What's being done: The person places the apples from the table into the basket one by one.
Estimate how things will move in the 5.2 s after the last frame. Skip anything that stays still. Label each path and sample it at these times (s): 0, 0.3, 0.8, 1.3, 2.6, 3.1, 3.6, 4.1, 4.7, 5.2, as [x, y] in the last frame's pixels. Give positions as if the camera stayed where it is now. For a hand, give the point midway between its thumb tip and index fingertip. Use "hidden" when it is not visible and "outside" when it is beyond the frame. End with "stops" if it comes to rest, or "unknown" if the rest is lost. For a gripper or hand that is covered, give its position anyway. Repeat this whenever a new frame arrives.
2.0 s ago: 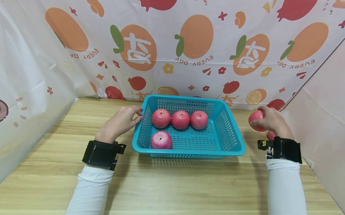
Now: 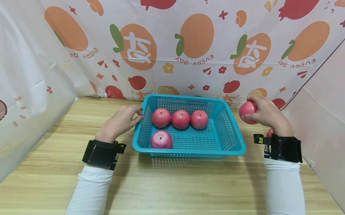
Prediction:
red apple: [249, 112] [245, 111] [238, 111] [228, 111] [206, 116] [198, 122] [194, 126] [191, 132] [189, 136] [187, 139]
right hand: [237, 109] [233, 108] [226, 108] [215, 109] [193, 116] [184, 122] [179, 126] [176, 132] [173, 136] [171, 138]

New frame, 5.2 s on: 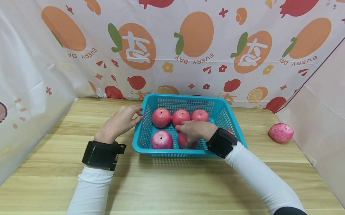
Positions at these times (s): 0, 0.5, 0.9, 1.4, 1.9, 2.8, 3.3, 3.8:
right hand: [172, 139] [173, 141] [173, 139] [181, 125] [196, 113] [215, 106] [224, 105] [234, 106]

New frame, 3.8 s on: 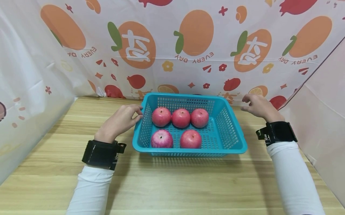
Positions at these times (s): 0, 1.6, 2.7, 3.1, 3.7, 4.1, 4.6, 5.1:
streaked magenta apple: [281, 132] [281, 132] [281, 132] [278, 133] [279, 132] [279, 126] [276, 121] [272, 116]
right hand: [234, 105] [261, 112] [267, 124] [267, 128] [266, 129] [267, 123] [264, 117] [261, 113]

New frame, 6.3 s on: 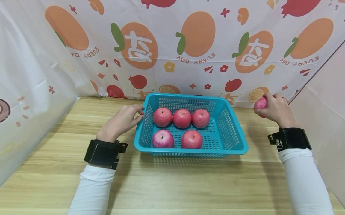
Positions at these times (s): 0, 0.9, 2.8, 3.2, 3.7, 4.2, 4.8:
streaked magenta apple: [263, 107] [257, 101] [239, 101] [234, 104] [229, 107] [225, 111] [220, 118]
right hand: [252, 103] [246, 98] [227, 101] [222, 104] [216, 107] [212, 111] [207, 118]

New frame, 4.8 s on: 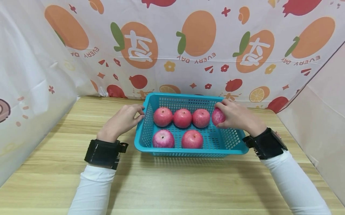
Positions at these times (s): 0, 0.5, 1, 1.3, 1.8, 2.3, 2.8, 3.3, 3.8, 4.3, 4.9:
streaked magenta apple: [220, 118] [219, 122] [217, 127] [217, 131] [217, 135] [217, 141] stops
right hand: [207, 118] [204, 122] [201, 126] [200, 128] [200, 132] [203, 138] [202, 138] [207, 126] [216, 116] [227, 113] [229, 116]

